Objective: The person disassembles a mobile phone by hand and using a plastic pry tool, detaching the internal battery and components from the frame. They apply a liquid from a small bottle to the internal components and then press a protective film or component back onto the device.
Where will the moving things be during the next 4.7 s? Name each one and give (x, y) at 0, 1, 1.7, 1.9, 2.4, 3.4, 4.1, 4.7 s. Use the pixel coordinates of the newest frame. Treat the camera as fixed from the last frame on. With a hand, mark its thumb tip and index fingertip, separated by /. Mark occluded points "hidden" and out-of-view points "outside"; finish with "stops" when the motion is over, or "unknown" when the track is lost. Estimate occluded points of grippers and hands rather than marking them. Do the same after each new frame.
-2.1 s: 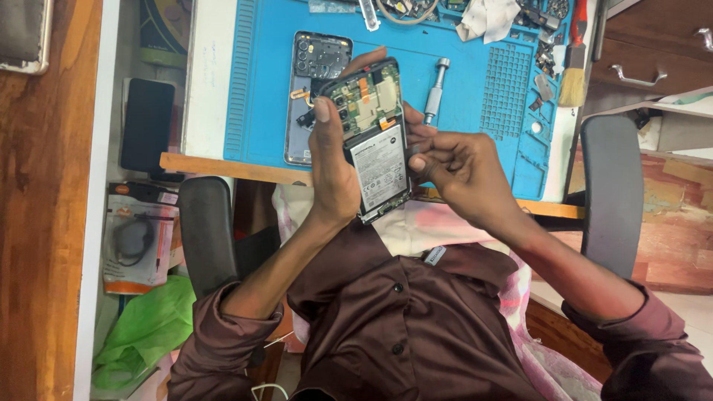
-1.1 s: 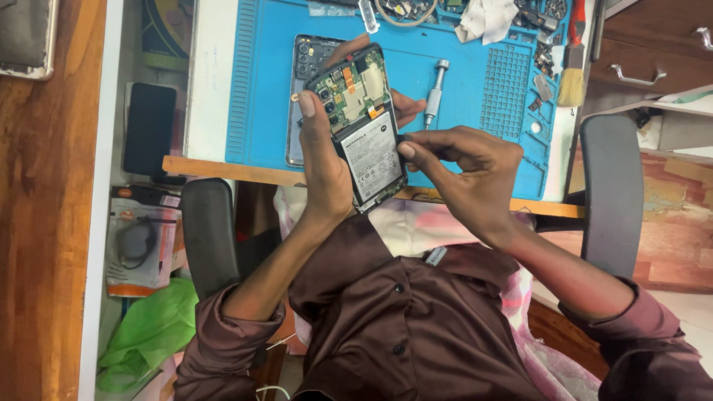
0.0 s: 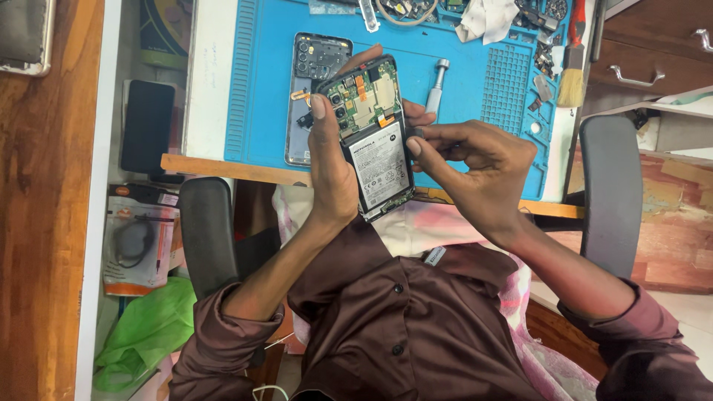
opened phone with exposed battery and circuit board: (371, 139) (386, 148) (384, 141) (386, 142) (387, 150) (358, 128) (377, 140) (364, 134)
thin dark plastic pry tool: (410, 141) (421, 150) (416, 140) (414, 142) (423, 149) (402, 153) (409, 171) (406, 164)
left hand: (307, 102)/(376, 60) (342, 116)/(401, 83) (331, 107)/(396, 72) (337, 115)/(393, 75) (338, 110)/(404, 78) (284, 87)/(358, 38) (326, 102)/(385, 69) (299, 92)/(363, 48)
right hand: (417, 142)/(421, 126) (420, 152)/(411, 154) (413, 147)/(407, 149) (414, 149)/(419, 135) (422, 156)/(414, 165) (410, 165)/(411, 154) (414, 180)/(413, 167) (409, 165)/(401, 165)

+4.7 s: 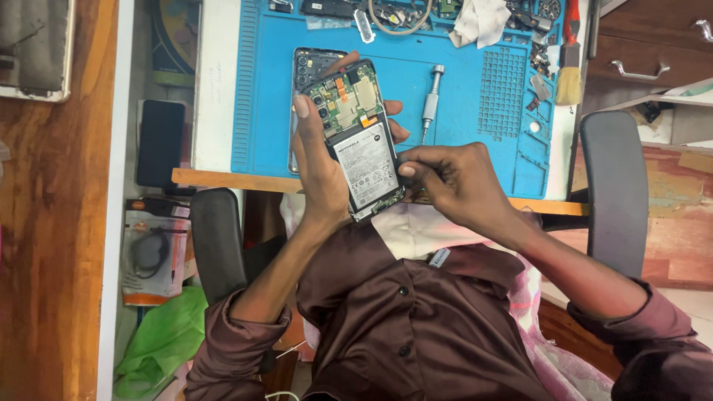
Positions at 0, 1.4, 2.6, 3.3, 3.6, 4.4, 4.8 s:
opened phone with exposed battery and circuit board: (358, 140) (367, 145) (358, 141) (361, 142) (360, 146) (370, 146) (382, 161)
thin dark plastic pry tool: (403, 168) (405, 153) (414, 154) (472, 110) (479, 118) (411, 150) (421, 155)
left hand: (292, 104)/(353, 60) (306, 110)/(367, 69) (293, 94)/(354, 57) (391, 145)/(365, 73) (353, 114)/(388, 96) (399, 134)/(386, 77) (420, 163)/(382, 101)
right hand: (407, 169)/(399, 169) (407, 156)/(396, 147) (415, 143)/(409, 142) (469, 103)/(465, 96) (470, 108)/(474, 104) (420, 153)/(421, 137) (451, 119)/(453, 96)

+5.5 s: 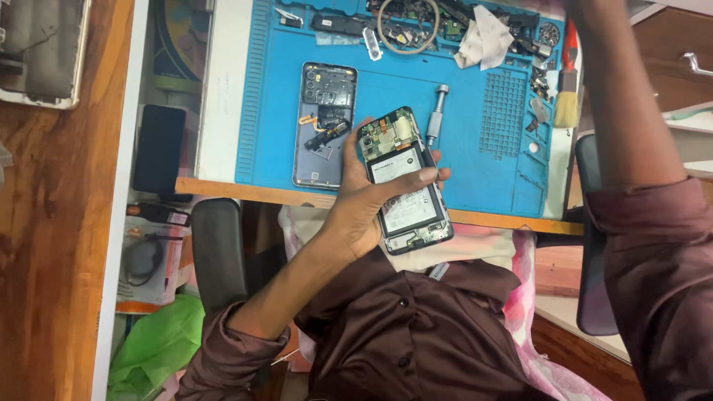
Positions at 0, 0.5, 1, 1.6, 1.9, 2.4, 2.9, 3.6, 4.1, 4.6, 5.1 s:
opened phone with exposed battery and circuit board: (403, 180) (397, 177) (384, 179) (384, 176) (384, 176) (384, 177) (381, 177) (376, 172) (373, 172) (378, 166) (401, 173)
thin dark plastic pry tool: (432, 163) (429, 168) (419, 175) (419, 175) (419, 175) (418, 174) (414, 173) (411, 166) (405, 162) (412, 165) (432, 174)
small clear plastic bottle: hidden (543, 77) (494, 130) (491, 136) (492, 135) (492, 135) (486, 133) (484, 121) hidden hidden hidden
left hand: (425, 180)/(387, 128) (431, 190)/(388, 114) (425, 193)/(354, 115) (424, 190)/(358, 114) (425, 189)/(366, 116) (424, 189)/(369, 115) (422, 187)/(364, 114) (421, 179)/(361, 118) (414, 173)/(355, 121) (368, 123)/(353, 91) (397, 141)/(384, 109)

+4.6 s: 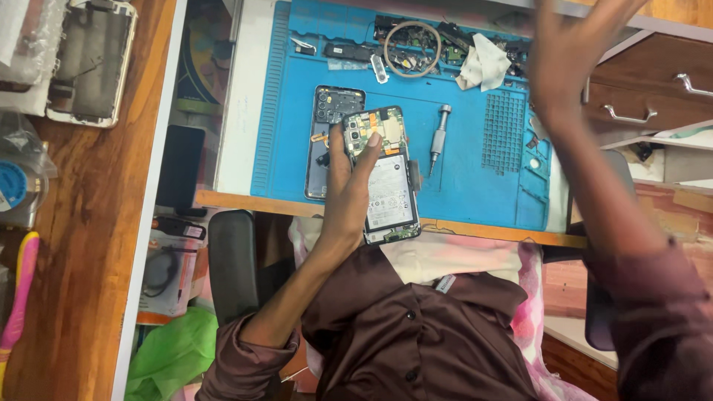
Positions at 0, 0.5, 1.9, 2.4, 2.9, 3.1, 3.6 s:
opened phone with exposed battery and circuit board: (383, 176) (405, 183) (389, 182) (379, 172) (391, 178) (391, 182) (384, 178)
thin dark plastic pry tool: (414, 175) (434, 184) (425, 190) (416, 199) (423, 204) (423, 205) (415, 202)
left hand: (374, 137)/(361, 110) (400, 152)/(389, 126) (344, 142)/(377, 120) (333, 136)/(382, 124) (348, 136)/(409, 145) (349, 138)/(408, 143) (346, 138)/(396, 134)
right hand: (516, 24)/outside (435, 182)/(413, 177) (429, 195)/(427, 186) (420, 203)/(416, 199) (423, 207)/(412, 208) (422, 208)/(413, 213) (424, 204)/(420, 195)

